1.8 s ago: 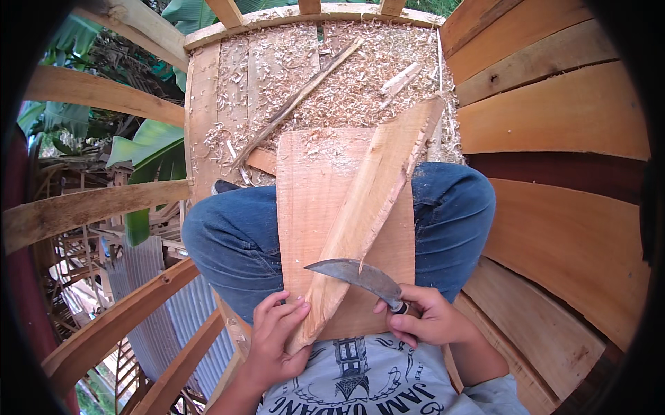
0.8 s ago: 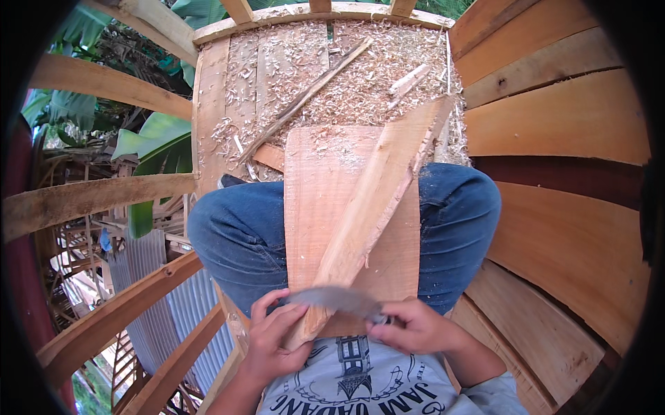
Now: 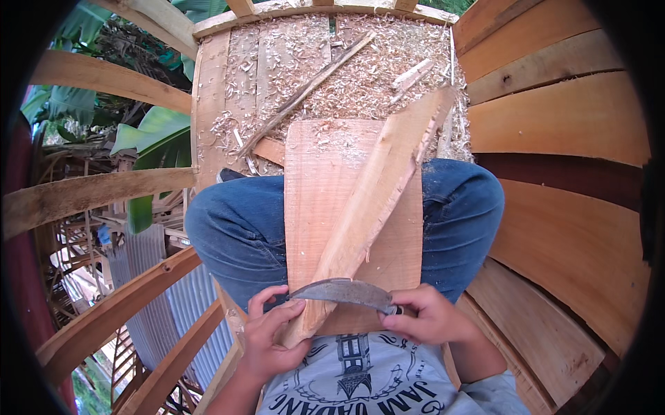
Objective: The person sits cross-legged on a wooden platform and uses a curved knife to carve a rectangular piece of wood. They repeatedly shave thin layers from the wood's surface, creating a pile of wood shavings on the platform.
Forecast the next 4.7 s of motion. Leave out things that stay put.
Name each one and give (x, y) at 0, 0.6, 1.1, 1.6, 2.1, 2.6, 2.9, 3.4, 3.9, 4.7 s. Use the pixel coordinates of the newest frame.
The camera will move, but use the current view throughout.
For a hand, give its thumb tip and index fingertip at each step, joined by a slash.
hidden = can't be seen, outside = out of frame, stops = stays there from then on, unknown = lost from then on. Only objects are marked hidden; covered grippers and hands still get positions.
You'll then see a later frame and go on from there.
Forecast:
curved knife with wooden handle: (359, 294) (363, 292) (364, 289) (367, 291) (355, 310) (368, 283) (367, 279) (364, 276) (368, 281) (354, 309)
right hand: (382, 322)/(382, 323) (383, 323)/(381, 324) (384, 319)/(383, 318) (386, 324)/(387, 322) (380, 324)/(386, 323) (385, 315)/(388, 315) (383, 311)/(384, 309) (377, 310)/(384, 305) (383, 317)/(384, 313) (377, 330)/(381, 327)

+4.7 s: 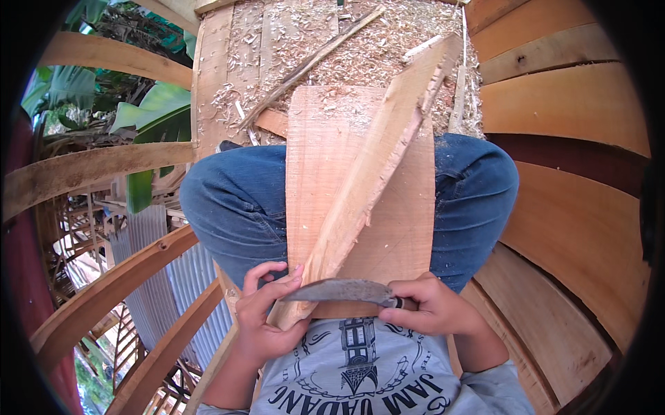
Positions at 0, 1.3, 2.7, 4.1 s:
curved knife with wooden handle: (359, 292) (365, 253) (373, 258) (364, 251)
right hand: (382, 316)/(386, 312) (383, 294)/(385, 292) (390, 298)/(396, 297) (378, 298)/(384, 293)

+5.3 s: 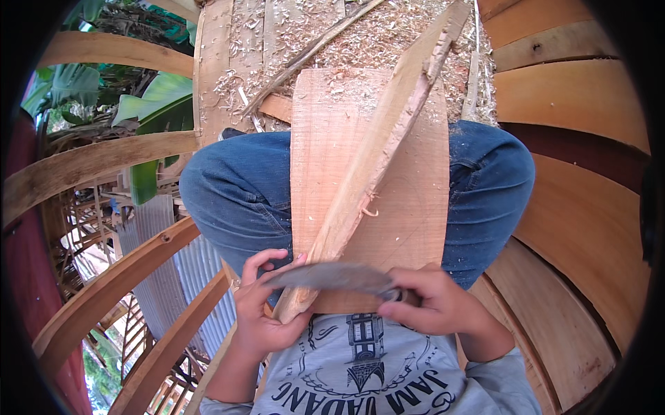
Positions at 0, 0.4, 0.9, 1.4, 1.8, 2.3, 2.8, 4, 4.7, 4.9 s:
curved knife with wooden handle: (353, 278) (361, 281) (381, 230) (380, 225) (371, 240) (385, 217) (380, 219) (387, 213) (370, 215) (458, 170)
right hand: (379, 308)/(387, 299) (388, 307)/(395, 296) (398, 272)/(401, 270) (396, 268)/(401, 264) (390, 277)/(396, 274) (397, 242)/(404, 242) (391, 263)/(397, 255) (389, 247)/(404, 233) (375, 260)/(390, 260) (411, 234)/(419, 242)

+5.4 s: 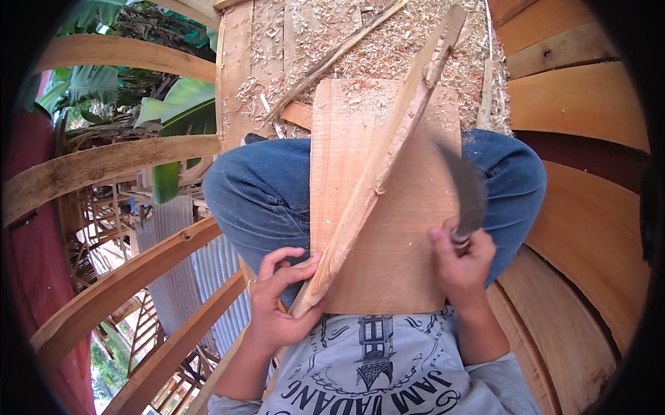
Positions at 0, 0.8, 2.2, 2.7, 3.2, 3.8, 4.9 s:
curved knife with wooden handle: (470, 195) (392, 229) (385, 254) (378, 267) (422, 209) (419, 196) (418, 204)
long wood piece with rough bark edge: (387, 151) (396, 153) (396, 154) (397, 161) (402, 161) (395, 161) (401, 157)
left hand: (321, 304)/(316, 272) (324, 303)/(322, 271) (325, 305)/(320, 271) (333, 306)/(328, 267) (331, 302)/(327, 269) (336, 298)/(331, 262) (338, 296)/(332, 259)
right hand: (426, 234)/(436, 239) (394, 294)/(395, 298) (407, 287)/(418, 276) (397, 277)/(414, 263) (419, 235)/(442, 231) (404, 224)/(439, 226) (408, 214)/(440, 217)

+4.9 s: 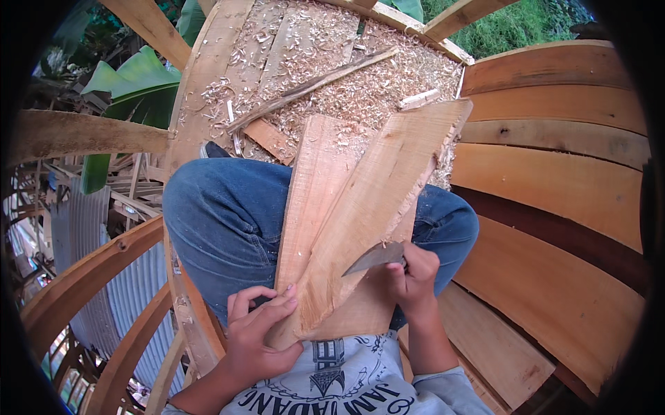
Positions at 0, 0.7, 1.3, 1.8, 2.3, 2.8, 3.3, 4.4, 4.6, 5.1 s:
curved knife with wooden handle: (382, 254) (352, 281) (381, 234) (367, 242) (355, 244) (451, 219) (348, 239) (428, 198) (373, 230) (463, 203)
long wood piece with rough bark edge: (374, 207) (371, 201) (367, 195) (363, 190) (355, 185) (349, 186) (344, 183) (340, 185) stops
left hand: (294, 340)/(293, 304) (293, 337)/(291, 300) (287, 330)/(290, 298) (280, 326)/(283, 294) (273, 329)/(278, 297) (275, 331)/(277, 298) stops
right hand: (376, 264)/(400, 267) (346, 293)/(376, 283) (369, 243)/(393, 249) (387, 295)/(384, 274) (360, 285)/(370, 267) (397, 259)/(406, 259) (354, 283)/(363, 266) (391, 241)/(402, 250) (376, 283)/(388, 277) (412, 237)/(421, 249)

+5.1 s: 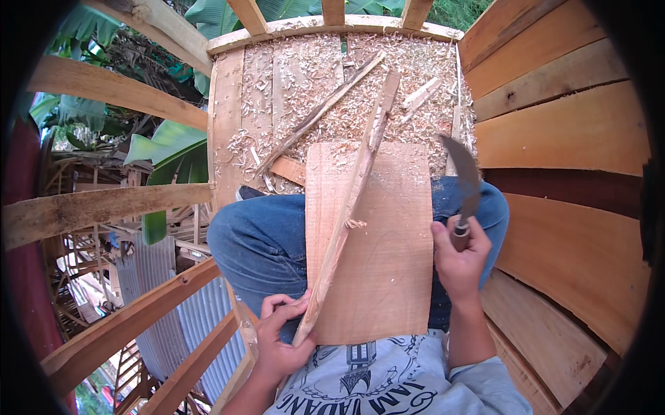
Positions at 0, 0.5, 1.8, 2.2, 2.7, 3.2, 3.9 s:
curved knife with wooden handle: (469, 187) (371, 234) (376, 263) (381, 261) (393, 242) (390, 240) (395, 225)
long wood piece with rough bark edge: (350, 199) (350, 197) (362, 198) (366, 199) (368, 200) (364, 201) (359, 196)
left hand: (313, 335)/(308, 308) (313, 333)/(308, 305) (326, 334)/(319, 308) (329, 333)/(321, 306) (330, 332)/(321, 305) stops
right hand: (423, 233)/(436, 243) (390, 262)/(397, 251) (401, 306)/(398, 286) (404, 300)/(402, 283) (410, 288)/(411, 272) (408, 284)/(411, 268) (411, 267)/(414, 254)

